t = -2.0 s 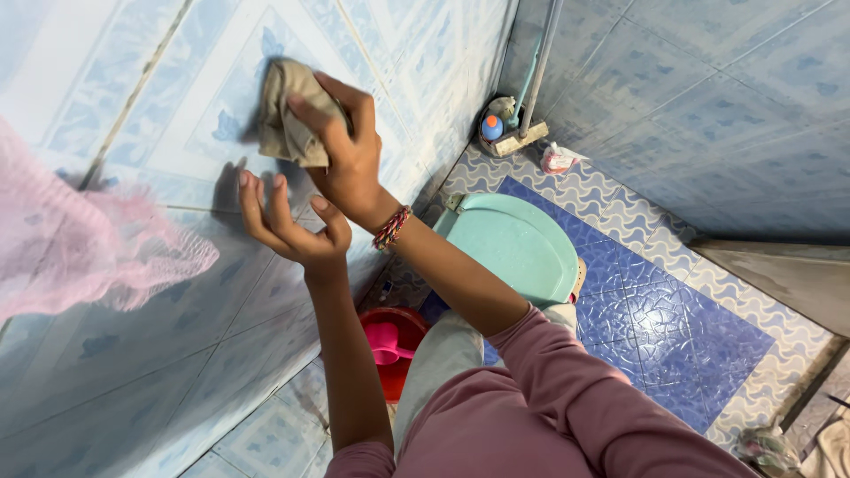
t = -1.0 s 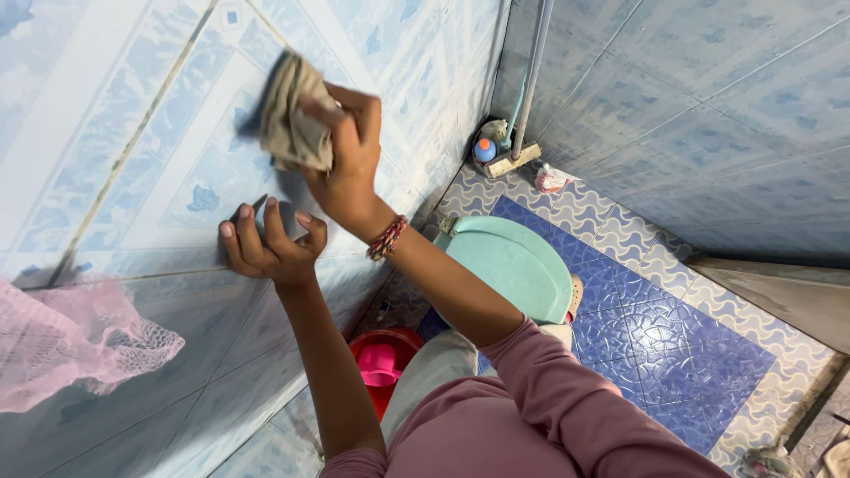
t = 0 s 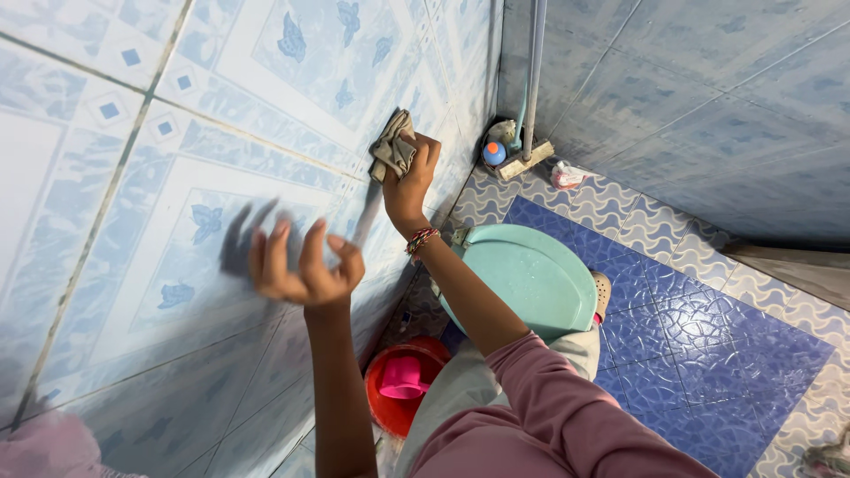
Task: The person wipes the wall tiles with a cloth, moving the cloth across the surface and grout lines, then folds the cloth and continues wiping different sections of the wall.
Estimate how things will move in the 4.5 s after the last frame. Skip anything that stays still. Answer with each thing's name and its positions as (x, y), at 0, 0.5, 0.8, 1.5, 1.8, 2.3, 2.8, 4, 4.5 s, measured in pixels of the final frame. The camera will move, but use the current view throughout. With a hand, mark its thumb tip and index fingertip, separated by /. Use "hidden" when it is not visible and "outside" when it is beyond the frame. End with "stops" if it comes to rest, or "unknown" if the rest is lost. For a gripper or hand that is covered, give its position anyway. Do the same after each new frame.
grey-beige cleaning cloth: (393, 146) (403, 146) (436, 134) (389, 108) (443, 92) (369, 157) (408, 121) (410, 137) (105, 88)
left hand: (323, 237)/(314, 229) (320, 191)/(316, 180) (325, 191)/(314, 181) (317, 201)/(306, 193) (323, 198)/(309, 190) (321, 189)/(308, 181) (316, 185)/(311, 177) (316, 179)/(311, 172) (329, 184)/(304, 192)
right hand: (393, 163)/(403, 135) (401, 160)/(412, 134) (428, 139)/(444, 126) (387, 113)/(401, 90) (438, 100)/(450, 88) (375, 161)/(384, 143) (407, 133)/(417, 110) (404, 133)/(420, 125) (134, 114)/(125, 49)

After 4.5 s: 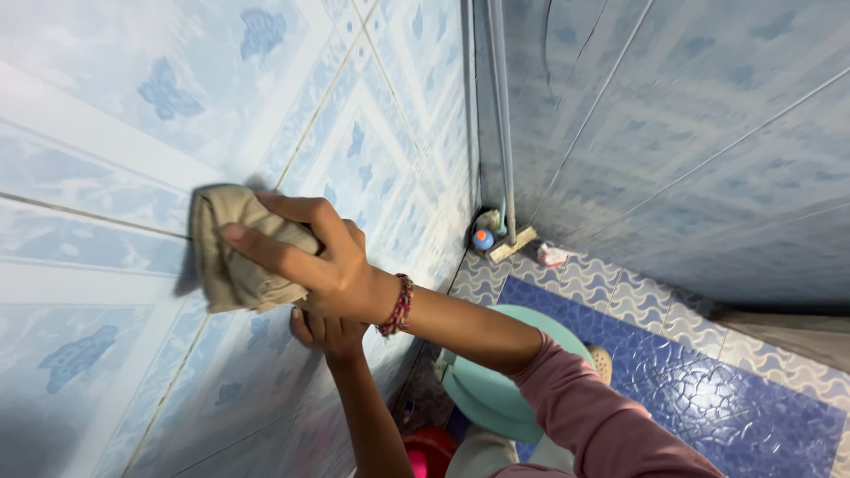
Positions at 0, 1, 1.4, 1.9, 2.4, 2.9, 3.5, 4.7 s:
grey-beige cleaning cloth: (247, 248) (270, 188) (293, 160) (345, 169) (289, 243) (374, 172) (395, 267) (716, 345)
left hand: (362, 284)/(342, 291) (335, 304)/(294, 299) (322, 304)/(287, 297) (318, 314)/(285, 305) (315, 310)/(282, 303) (314, 307)/(278, 300) (320, 307)/(293, 294) (714, 360)/(662, 319)
right hand: (256, 259)/(267, 228) (274, 198)/(274, 168) (276, 180)/(291, 145) (352, 176)/(356, 156) (276, 258)/(269, 243) (374, 178)/(384, 164) (393, 264)/(401, 248) (734, 319)/(706, 308)

